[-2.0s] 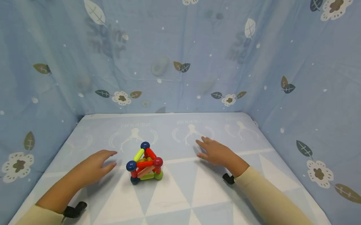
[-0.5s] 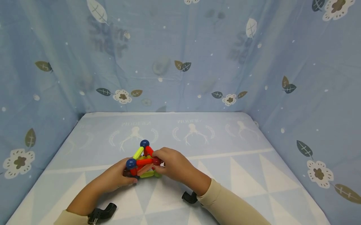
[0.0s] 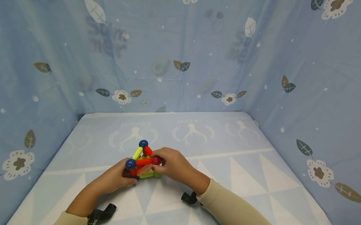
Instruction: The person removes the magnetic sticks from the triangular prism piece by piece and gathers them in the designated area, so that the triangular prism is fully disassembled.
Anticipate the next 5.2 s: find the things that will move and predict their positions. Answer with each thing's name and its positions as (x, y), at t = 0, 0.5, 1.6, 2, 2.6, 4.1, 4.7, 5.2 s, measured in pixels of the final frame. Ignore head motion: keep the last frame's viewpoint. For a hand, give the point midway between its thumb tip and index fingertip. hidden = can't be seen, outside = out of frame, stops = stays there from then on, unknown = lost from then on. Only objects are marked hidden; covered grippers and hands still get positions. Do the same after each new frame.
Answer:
red magnetic ball: (156, 161) (158, 159) (166, 148) (177, 141) (185, 140) (186, 142) stops
right hand: (150, 163) (151, 162) (161, 150) (172, 141) (182, 140) (184, 140) (185, 141) (176, 139)

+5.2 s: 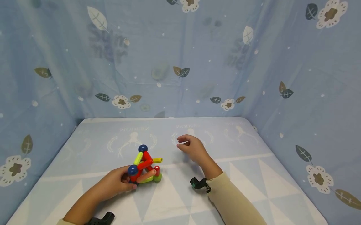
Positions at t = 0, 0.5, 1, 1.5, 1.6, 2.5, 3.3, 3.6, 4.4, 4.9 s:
long yellow magnetic stick: (157, 161) (157, 161) (157, 160) (160, 161) (161, 162) (163, 160) (184, 142) (191, 141) (210, 142) (221, 144)
right hand: (175, 143) (155, 160) (157, 161) (161, 162) (161, 162) (166, 159) (187, 143) (194, 142) (214, 142) (225, 142)

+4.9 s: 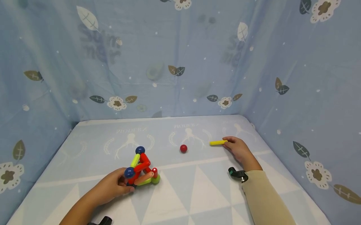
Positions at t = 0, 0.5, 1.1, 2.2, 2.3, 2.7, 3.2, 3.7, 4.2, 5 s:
long yellow magnetic stick: (219, 142) (228, 143) stops
right hand: (223, 141) (232, 140) (233, 143) (198, 139) (191, 142) (169, 154) (149, 160) (143, 168) (141, 172) (143, 174)

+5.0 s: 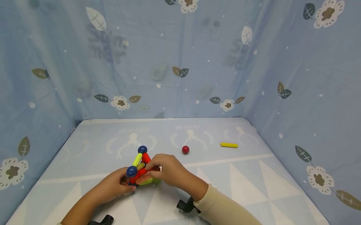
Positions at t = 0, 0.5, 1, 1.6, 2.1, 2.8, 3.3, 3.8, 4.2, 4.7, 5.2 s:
short red magnetic stick: (143, 171) (146, 167) (166, 148) (188, 138) (200, 143) (204, 148) stops
right hand: (145, 173) (148, 166) (166, 148) (188, 138) (200, 143) (204, 146) (204, 146) (202, 141) (186, 147) (165, 160) (150, 172)

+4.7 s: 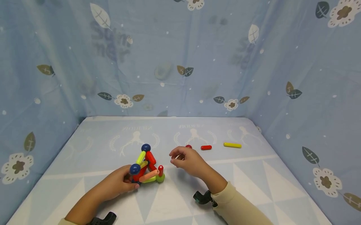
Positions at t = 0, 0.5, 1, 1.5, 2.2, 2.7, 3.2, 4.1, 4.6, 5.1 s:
short red magnetic stick: (161, 171) (161, 171) (162, 171) (164, 170) (170, 170) (171, 171) (175, 167) (199, 146) (211, 142) (210, 145)
right hand: (169, 160) (154, 172) (155, 177) (159, 172) (167, 172) (168, 172) (173, 167) (199, 145) (210, 140) (210, 142)

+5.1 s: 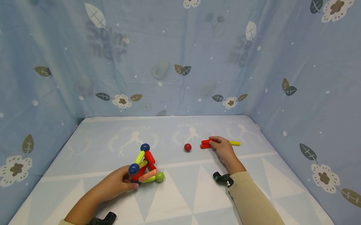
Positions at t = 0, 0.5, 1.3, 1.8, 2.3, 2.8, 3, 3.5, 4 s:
right hand: (208, 140) (207, 142) (211, 139) (200, 138) (167, 159) (149, 175) (148, 178) (151, 178) (153, 178)

